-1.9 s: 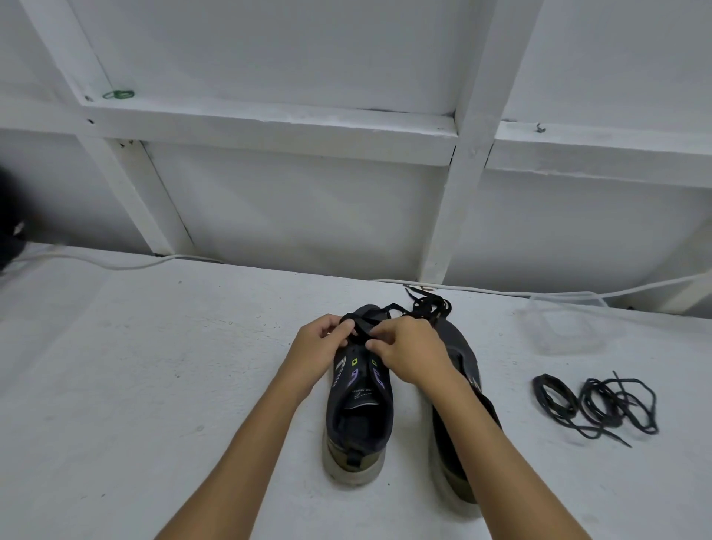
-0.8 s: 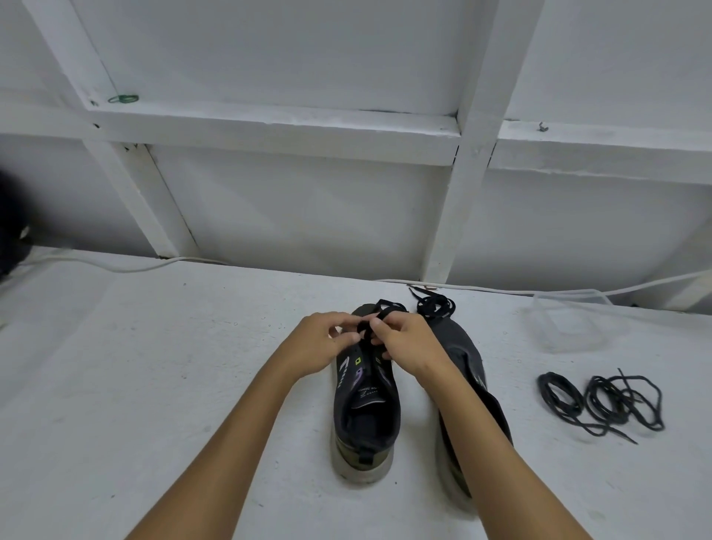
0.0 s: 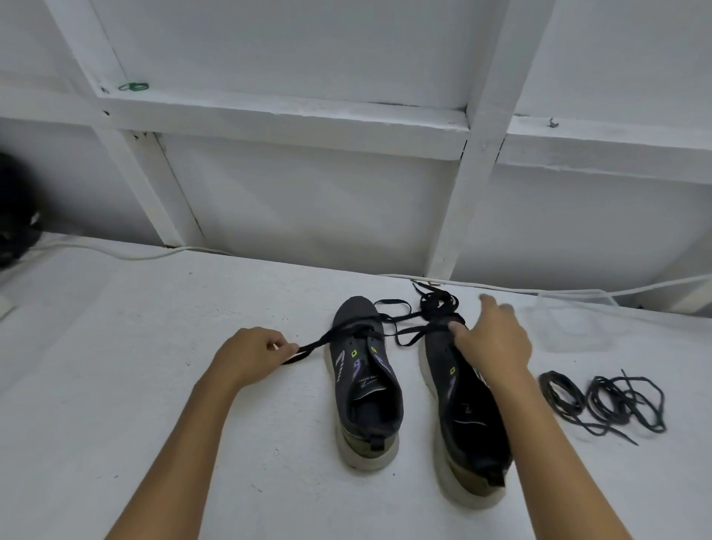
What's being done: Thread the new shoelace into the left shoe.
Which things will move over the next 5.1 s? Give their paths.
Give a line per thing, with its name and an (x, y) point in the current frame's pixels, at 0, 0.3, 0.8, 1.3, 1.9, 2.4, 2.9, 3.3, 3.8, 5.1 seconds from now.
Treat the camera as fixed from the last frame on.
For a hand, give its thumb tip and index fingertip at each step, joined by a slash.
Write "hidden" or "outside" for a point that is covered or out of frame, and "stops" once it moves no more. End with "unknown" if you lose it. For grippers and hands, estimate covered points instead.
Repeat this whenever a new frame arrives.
flat black shoelace: (362, 325) (353, 298) (349, 289) (321, 319) (329, 309) (344, 301) (354, 299) (342, 307) (360, 307) (363, 311)
left hand: (295, 345)/(285, 360) (345, 335)/(337, 321) (351, 329)/(338, 340) (296, 320)/(293, 344) (311, 314)/(311, 335) (310, 312)/(313, 332) (309, 314)/(314, 334) (322, 310)/(328, 329) (313, 332)/(321, 348) (324, 332)/(325, 332)
right hand: (455, 323)/(478, 309) (379, 340)/(377, 334) (366, 337)/(372, 320) (352, 331)/(348, 308) (352, 301)/(345, 307) (380, 297)/(371, 299) (397, 290)/(388, 293) (365, 307)/(357, 315) (383, 293)/(378, 297) (340, 334)/(337, 329)

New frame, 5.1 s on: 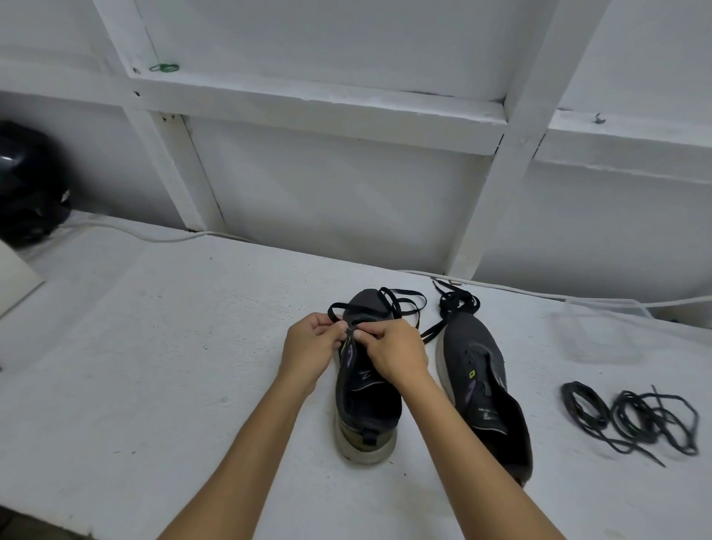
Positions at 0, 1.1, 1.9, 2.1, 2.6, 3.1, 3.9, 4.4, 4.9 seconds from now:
left hand: (341, 325)/(343, 325) (349, 326)/(347, 333) (362, 343)/(363, 335) (353, 336)/(354, 323) (358, 340)/(369, 348) (350, 340)/(356, 360) (361, 340)/(365, 338) (347, 334)/(355, 340) (340, 321)/(344, 326)
right hand: (358, 329)/(354, 323) (359, 333)/(353, 329) (378, 326)/(370, 335) (398, 323)/(385, 325) (379, 341)/(392, 355) (371, 335)/(377, 335) (372, 330)/(380, 330) (378, 330)/(375, 339) (390, 320)/(387, 333)

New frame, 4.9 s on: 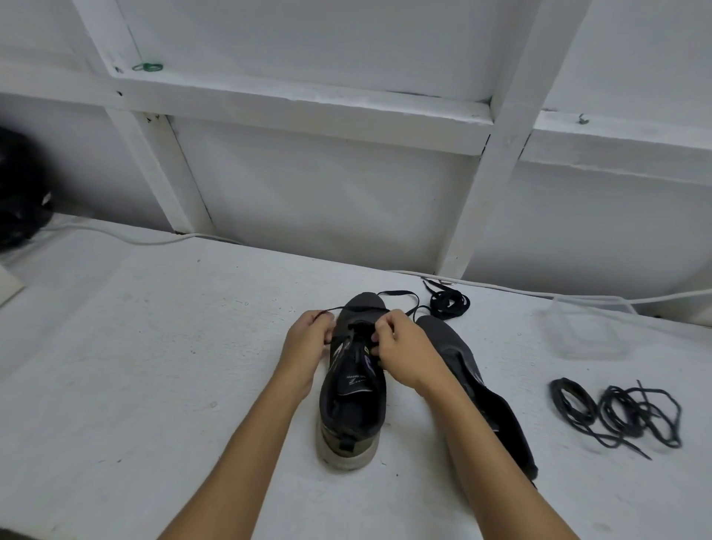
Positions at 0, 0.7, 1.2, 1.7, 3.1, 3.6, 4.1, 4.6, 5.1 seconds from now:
flat black shoelace: (370, 310) (358, 320) (361, 321) (360, 319) (365, 320) (407, 312) (367, 317) (397, 309) (407, 303)
left hand: (331, 322)/(334, 327) (342, 331)/(334, 340) (349, 328)/(334, 335) (358, 341)/(334, 328) (360, 346)/(340, 334) (362, 348)/(338, 328) (361, 348)/(348, 334) (358, 346)/(348, 328) (362, 347)/(354, 326)
right hand: (381, 321)/(377, 334) (401, 336)/(384, 337) (378, 324)/(382, 334) (377, 333)/(377, 341) (379, 343)/(380, 351) (444, 279)/(449, 289) (367, 331)/(363, 332) (418, 289)/(424, 312) (441, 283)/(428, 293)

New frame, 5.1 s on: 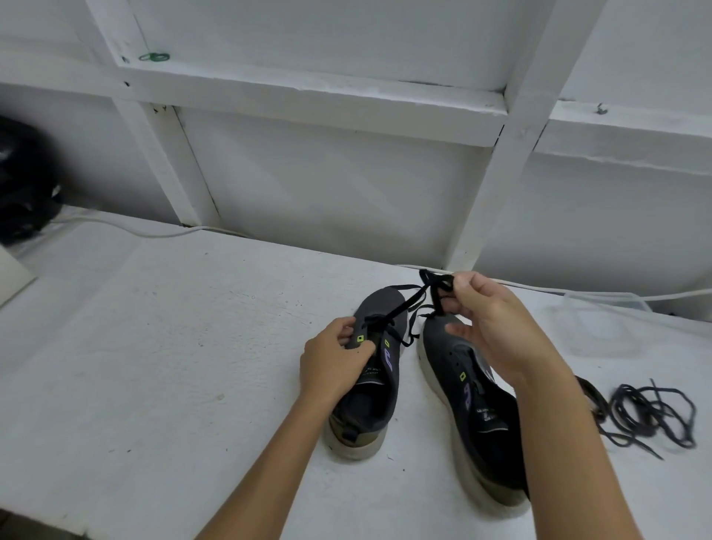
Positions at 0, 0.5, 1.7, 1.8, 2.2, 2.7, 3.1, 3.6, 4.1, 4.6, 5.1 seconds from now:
black sneaker: (368, 374) (370, 374) (368, 371) (371, 372) (375, 361) (375, 361) (375, 361) (375, 361) (368, 358) (347, 378) (357, 373)
flat black shoelace: (416, 298) (397, 276) (398, 315) (402, 311) (385, 290) (405, 292) (376, 286) (403, 298) (379, 301) (367, 278) (365, 299)
left hand: (369, 342)/(361, 321) (361, 299)/(354, 290) (369, 320)/(371, 318) (389, 312)/(381, 316) (327, 276)/(328, 282) (411, 300)/(424, 288) (300, 278)/(302, 278) (407, 310)/(409, 311) (361, 317)/(328, 300) (355, 338)/(361, 332) (365, 331)/(364, 322)
right hand: (451, 278)/(438, 288) (418, 279)/(421, 268) (438, 310)/(442, 318) (438, 310)/(439, 317) (451, 312)/(451, 325) (423, 284)/(426, 303) (451, 301)/(448, 319) (416, 304)/(422, 324) (407, 334)/(402, 332) (389, 330)/(383, 334) (377, 323)/(375, 323)

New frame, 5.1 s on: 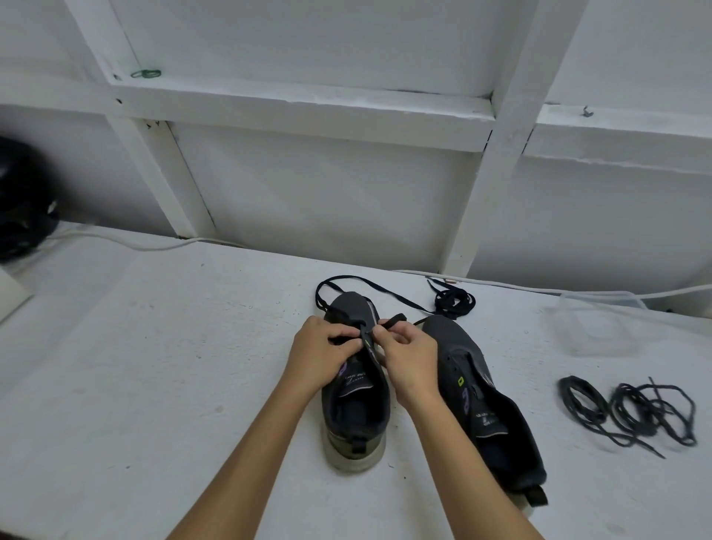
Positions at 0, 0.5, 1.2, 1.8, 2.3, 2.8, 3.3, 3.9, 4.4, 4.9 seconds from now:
flat black shoelace: (362, 306) (363, 313) (362, 314) (354, 316) (354, 296) (368, 301) (366, 303) (347, 320) (341, 320) (359, 320)
left hand: (362, 338)/(361, 329) (359, 332)/(360, 333) (357, 340)/(355, 343) (351, 342)/(347, 337) (355, 345)/(361, 345) (355, 344)/(357, 344) (348, 336)/(353, 337) (317, 307)/(317, 324) (293, 301)/(291, 312) (350, 339)/(350, 341)
right hand: (374, 330)/(371, 330) (365, 331)/(366, 348) (378, 344)/(360, 347) (377, 354)/(359, 345) (374, 317)/(369, 306) (392, 291)/(375, 293) (378, 335)/(380, 331) (396, 355)/(406, 398) (406, 357)/(412, 398) (379, 357)/(365, 364)

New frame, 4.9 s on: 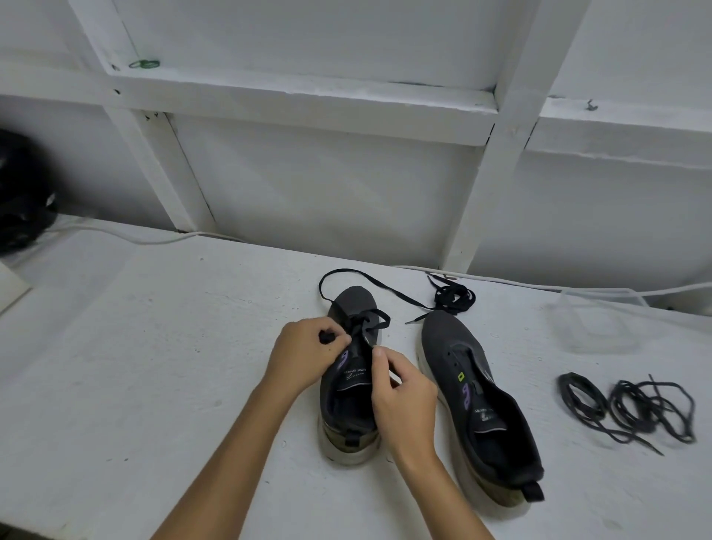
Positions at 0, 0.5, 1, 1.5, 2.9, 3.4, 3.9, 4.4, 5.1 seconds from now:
flat black shoelace: (358, 315) (355, 309) (343, 313) (356, 291) (375, 279) (369, 275) (380, 294) (388, 311) (331, 310)
left hand: (349, 334)/(349, 335) (350, 332)/(354, 339) (311, 306)/(306, 323) (335, 269)/(329, 262) (372, 312)/(365, 307) (375, 266)/(377, 275) (347, 307)/(339, 328) (276, 331)/(266, 351) (319, 309)/(321, 321)
right hand: (378, 351)/(364, 359) (393, 350)/(387, 377) (404, 352)/(397, 379) (389, 284)/(370, 290) (390, 294)/(385, 307) (370, 307)/(368, 315) (392, 284)/(383, 295) (508, 265)/(510, 294) (341, 311)/(338, 316)

